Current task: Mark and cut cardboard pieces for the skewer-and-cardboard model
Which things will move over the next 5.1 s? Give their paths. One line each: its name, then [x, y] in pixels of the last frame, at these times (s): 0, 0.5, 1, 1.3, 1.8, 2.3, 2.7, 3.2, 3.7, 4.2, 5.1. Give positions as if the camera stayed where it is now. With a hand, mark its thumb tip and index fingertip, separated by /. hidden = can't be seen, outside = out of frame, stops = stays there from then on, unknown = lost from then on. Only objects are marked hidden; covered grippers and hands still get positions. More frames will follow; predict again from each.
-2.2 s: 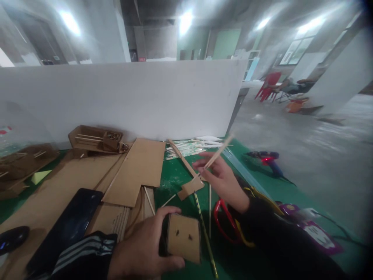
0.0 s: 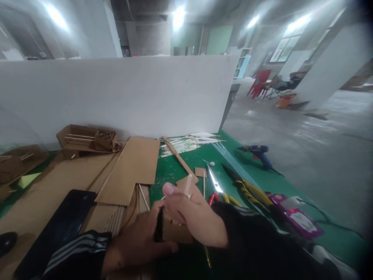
small cardboard box with two holes: [177, 231] [177, 230] [177, 231] [175, 235] [177, 224] [177, 225] [175, 215] stops
pale wooden stick: [186, 194] [184, 200] [185, 205] [176, 207] [182, 202] [181, 203] [178, 196] [178, 194] [178, 194] [177, 196] [180, 197]
pale wooden stick: [188, 185] [185, 183] [181, 189] [171, 194] [179, 172] [181, 169] [175, 175] [173, 177] [171, 182] [169, 183] [170, 195]
left hand: [176, 247]/[172, 201] [177, 248]/[172, 209] [176, 248]/[175, 207] [176, 247]/[177, 212] [172, 240]/[175, 202] [171, 251]/[174, 201] [170, 236]/[167, 193] [168, 231]/[165, 190] [167, 230]/[168, 196] [171, 229]/[165, 192] unknown
right hand: [166, 183]/[182, 217] [163, 181]/[180, 212] [157, 190]/[177, 222] [150, 199]/[174, 222] [167, 166]/[177, 192] [170, 161]/[176, 186] [160, 170]/[165, 192] [167, 164]/[163, 177] [163, 174]/[165, 192] [159, 186]/[154, 187] [165, 179]/[158, 184]

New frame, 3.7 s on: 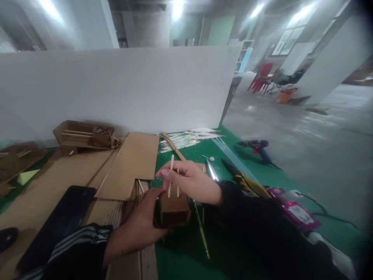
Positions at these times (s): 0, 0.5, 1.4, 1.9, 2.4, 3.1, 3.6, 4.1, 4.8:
small cardboard box with two holes: [174, 208] [175, 209] [175, 208] [175, 208] [176, 201] [177, 201] [175, 209] [175, 210] [176, 214]
pale wooden stick: [178, 189] [177, 191] [179, 191] [180, 189] [181, 189] [181, 194] [182, 197] [183, 193] [181, 200]
pale wooden stick: [171, 177] [169, 178] [169, 190] [169, 188] [170, 187] [171, 191] [171, 194] [171, 189] [171, 197]
right hand: [162, 170]/[164, 187] [158, 181]/[153, 182] [164, 174]/[157, 180] [165, 171]/[153, 176] [165, 172]/[152, 175] unknown

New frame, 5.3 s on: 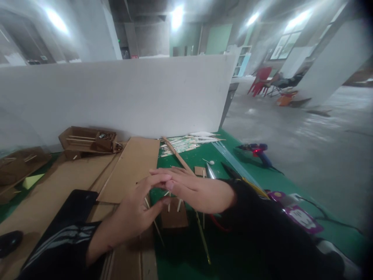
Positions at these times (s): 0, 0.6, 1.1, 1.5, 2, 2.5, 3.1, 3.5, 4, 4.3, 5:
pale wooden stick: [179, 205] [177, 212] [177, 209] [177, 210] [178, 210] [176, 205] [176, 199] [176, 197] [176, 198] [175, 202] [177, 205]
pale wooden stick: [170, 202] [167, 210] hidden hidden hidden hidden [165, 204] [165, 202] [165, 202] [165, 206] [166, 211]
left hand: [164, 197]/[169, 179] [163, 204]/[168, 192] [165, 208]/[180, 190] [167, 209]/[183, 192] [164, 209]/[183, 197] [167, 206]/[179, 192] [156, 209]/[180, 192] [155, 210]/[178, 191] [158, 202]/[179, 189] [160, 200]/[180, 189] [161, 205]/[182, 192]
right hand: [166, 183]/[149, 177] [161, 207]/[159, 195] [177, 209]/[177, 213] [177, 207]/[179, 214] [187, 240]/[167, 193] [182, 237]/[172, 198] [184, 237]/[171, 182] [195, 222]/[178, 177] [186, 222]/[177, 182] [185, 222]/[175, 188] [179, 206]/[177, 211]

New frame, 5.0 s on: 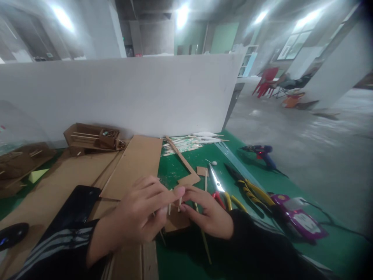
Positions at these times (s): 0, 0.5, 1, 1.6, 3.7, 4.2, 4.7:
small cardboard box with two holes: [177, 219] [177, 219] [177, 219] [177, 219] [178, 204] [180, 205] [179, 208]
pale wooden stick: [180, 204] [181, 203] [181, 202] [182, 203] [183, 195] stops
pale wooden stick: [170, 209] [169, 211] [169, 211] [170, 210] hidden hidden [170, 201]
yellow patterned pencil: [203, 233] [203, 233] [203, 233] [203, 233] [203, 237] [196, 244] [195, 244]
left hand: [164, 203]/[185, 191] [167, 203]/[185, 190] [168, 202]/[187, 188] [171, 200]/[189, 186] [168, 223]/[186, 191] stops
right hand: [182, 205]/[179, 209] [182, 206]/[181, 211] [182, 205]/[180, 210] [183, 211]/[178, 204] [182, 230]/[170, 196] [166, 221]/[157, 198] [170, 222]/[160, 206]

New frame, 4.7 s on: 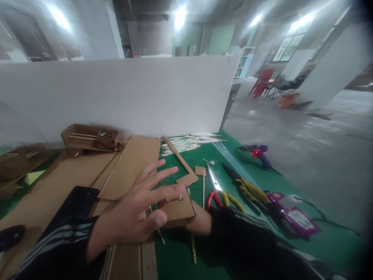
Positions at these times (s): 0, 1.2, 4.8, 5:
left hand: [168, 222]/[185, 190] [169, 219]/[184, 190] [165, 202]/[186, 189] [166, 207]/[185, 191]

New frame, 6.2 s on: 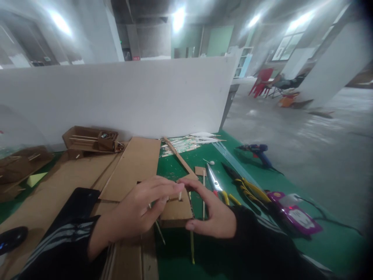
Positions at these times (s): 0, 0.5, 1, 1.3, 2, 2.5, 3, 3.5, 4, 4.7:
small cardboard box with two holes: [177, 210] [177, 210] [177, 209] [176, 210] [173, 217] stops
pale wooden stick: hidden hidden hidden [167, 198] [167, 204] [167, 204] [168, 205] [167, 203] [167, 204] [168, 209]
right hand: [186, 225]/[180, 181] [187, 225]/[181, 181] [188, 221]/[182, 180] [190, 227]/[182, 179] [194, 215]/[181, 200] [181, 239]/[171, 193] [187, 246]/[175, 184] [187, 232]/[180, 181] [184, 244]/[172, 190] [180, 212]/[174, 210]

